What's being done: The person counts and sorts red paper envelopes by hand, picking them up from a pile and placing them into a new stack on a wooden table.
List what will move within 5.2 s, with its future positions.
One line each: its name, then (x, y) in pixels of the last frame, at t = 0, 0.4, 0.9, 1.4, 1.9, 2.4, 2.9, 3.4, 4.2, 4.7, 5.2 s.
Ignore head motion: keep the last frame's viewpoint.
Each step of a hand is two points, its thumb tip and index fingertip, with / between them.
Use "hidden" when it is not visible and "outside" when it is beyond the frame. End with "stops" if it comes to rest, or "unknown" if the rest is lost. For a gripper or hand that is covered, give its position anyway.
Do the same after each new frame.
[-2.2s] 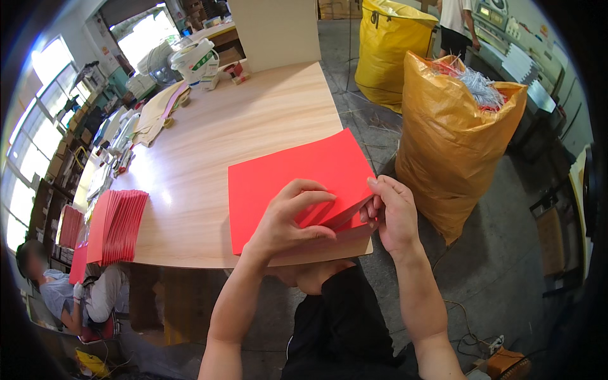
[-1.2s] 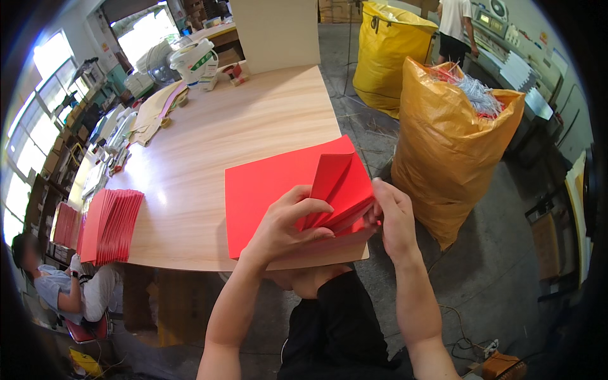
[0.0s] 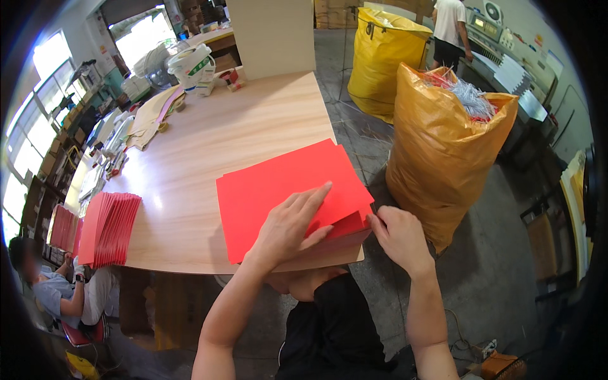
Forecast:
left hand: (327, 223)/(329, 191) (323, 221)/(332, 202) (327, 235)/(330, 202) (326, 228)/(332, 203) (326, 232)/(329, 200) (326, 228)/(332, 190) (326, 222)/(328, 184) (326, 227)/(330, 207) (324, 227)/(335, 201) (330, 233)/(331, 208) (330, 231)/(330, 206)
right hand: (369, 214)/(385, 224) (357, 189)/(364, 210) (358, 189)/(362, 209) (357, 187)/(365, 208) (355, 219)/(359, 216) (339, 243)/(331, 222) (362, 213)/(379, 222) (356, 189)/(358, 209) (359, 187)/(357, 212) (358, 188)/(359, 209) (359, 212)/(365, 215)

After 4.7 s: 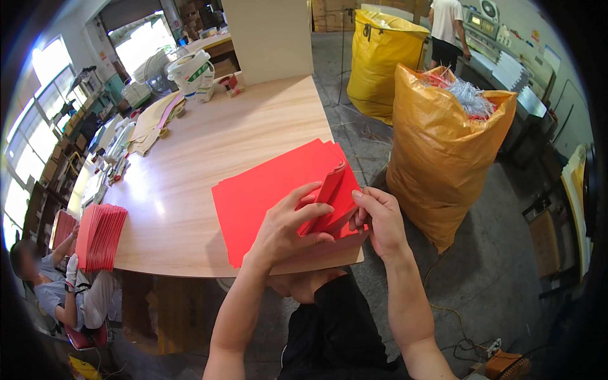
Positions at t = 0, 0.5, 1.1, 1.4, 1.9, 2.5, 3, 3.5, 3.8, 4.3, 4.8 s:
left hand: (328, 235)/(329, 211) (328, 234)/(327, 208) (327, 229)/(331, 201) (329, 228)/(331, 201) (315, 220)/(333, 208) (329, 238)/(334, 209) (321, 221)/(338, 205) (331, 235)/(334, 208) (330, 239)/(344, 210) (330, 230)/(334, 195) (327, 221)/(330, 187)
right hand: (355, 190)/(357, 211) (357, 214)/(363, 216) (344, 243)/(332, 226) (369, 223)/(384, 228) (353, 194)/(357, 214) (357, 193)/(359, 213) (356, 194)/(358, 211) (369, 191)/(369, 212) (343, 245)/(334, 227) (347, 243)/(335, 225) (353, 213)/(370, 224)

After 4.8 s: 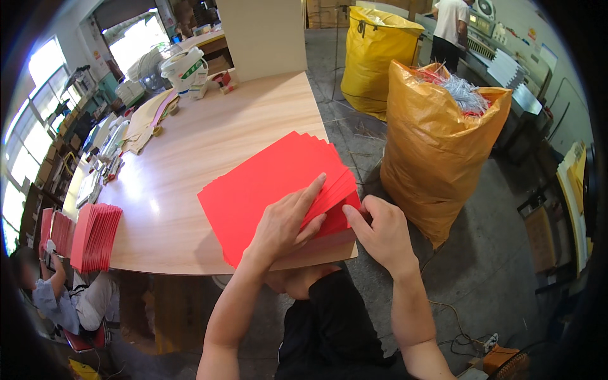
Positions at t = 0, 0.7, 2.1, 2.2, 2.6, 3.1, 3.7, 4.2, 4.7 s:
bunch of red paper sheets: (275, 190) (274, 191) (274, 190) (275, 190) (273, 190) (276, 189) (271, 189) (279, 212) (289, 213)
left hand: (322, 216)/(324, 182) (317, 212)/(331, 206) (322, 222)/(331, 204) (328, 230)/(331, 206) (324, 230)/(329, 205) (326, 238)/(353, 212) (206, 249)/(204, 242) (225, 277)/(223, 272) (243, 269)/(264, 261)
right hand: (348, 208)/(365, 219) (353, 189)/(357, 211) (351, 192)/(351, 211) (354, 190)/(353, 211) (366, 190)/(365, 210) (332, 249)/(325, 231) (310, 251)/(314, 221) (320, 243)/(319, 224) (316, 253)/(330, 224)

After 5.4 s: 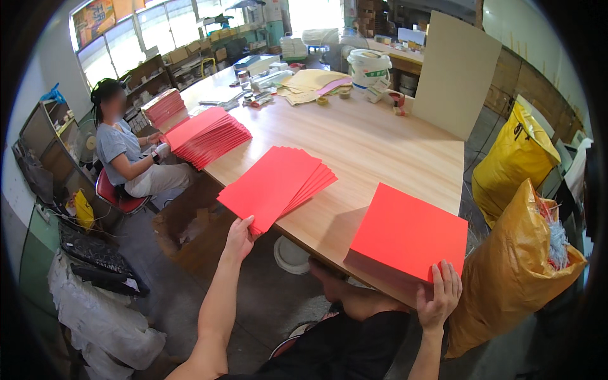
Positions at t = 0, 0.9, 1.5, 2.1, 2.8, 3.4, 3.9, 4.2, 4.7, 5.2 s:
bunch of red paper sheets: (274, 185) (291, 196) (300, 194) (292, 195) (292, 194) (290, 191) (302, 194) stops
left hand: (251, 215)/(254, 207) (272, 226)/(279, 224) (268, 201)/(263, 203) (334, 178)/(329, 168) (331, 174)/(327, 169) (336, 170)/(333, 164) (429, 259)/(430, 255) (424, 258)/(427, 254) (423, 259)/(429, 252) (424, 258)/(432, 253)

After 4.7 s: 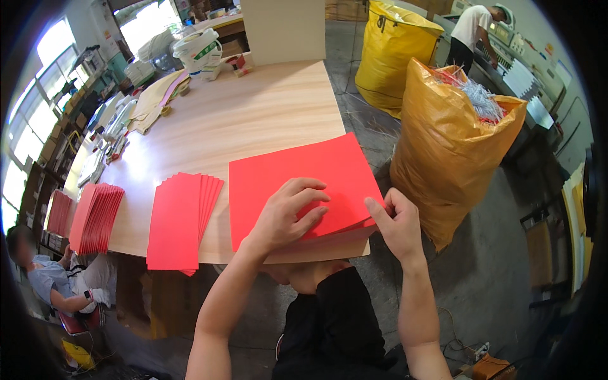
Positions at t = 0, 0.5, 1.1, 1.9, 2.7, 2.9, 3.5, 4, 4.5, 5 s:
left hand: (322, 211)/(324, 201) (323, 210)/(328, 199) (327, 231)/(326, 202) (332, 236)/(331, 204) (330, 234)/(343, 195) (328, 225)/(336, 199) (325, 210)/(337, 181) (329, 218)/(339, 201) (333, 229)/(338, 200) (331, 222)/(341, 200)
right hand: (369, 200)/(385, 217) (356, 195)/(374, 209) (375, 179)/(381, 205) (370, 177)/(378, 205) (344, 243)/(336, 221) (341, 241)/(336, 218) (371, 202)/(387, 213) (367, 183)/(369, 203) (376, 179)/(374, 201) (372, 180)/(371, 200)

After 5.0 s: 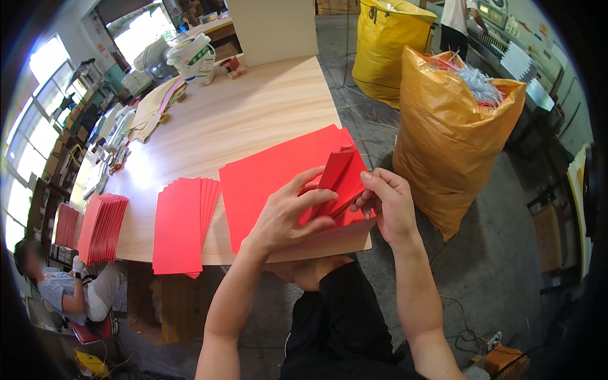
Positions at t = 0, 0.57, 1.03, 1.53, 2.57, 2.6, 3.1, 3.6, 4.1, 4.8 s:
left hand: (327, 217)/(335, 194) (328, 224)/(330, 194) (327, 219)/(336, 189) (332, 215)/(334, 179) (335, 227)/(339, 191) (335, 228)/(339, 191) (323, 202)/(338, 182) (332, 225)/(337, 194) (329, 229)/(353, 204) (334, 217)/(340, 185)
right hand: (365, 172)/(365, 192) (354, 219)/(353, 208) (345, 230)/(335, 209) (376, 207)/(389, 215) (364, 175)/(371, 197) (363, 175)/(370, 197) (356, 180)/(364, 199) (365, 175)/(368, 198) (344, 238)/(337, 222) (372, 213)/(380, 212)

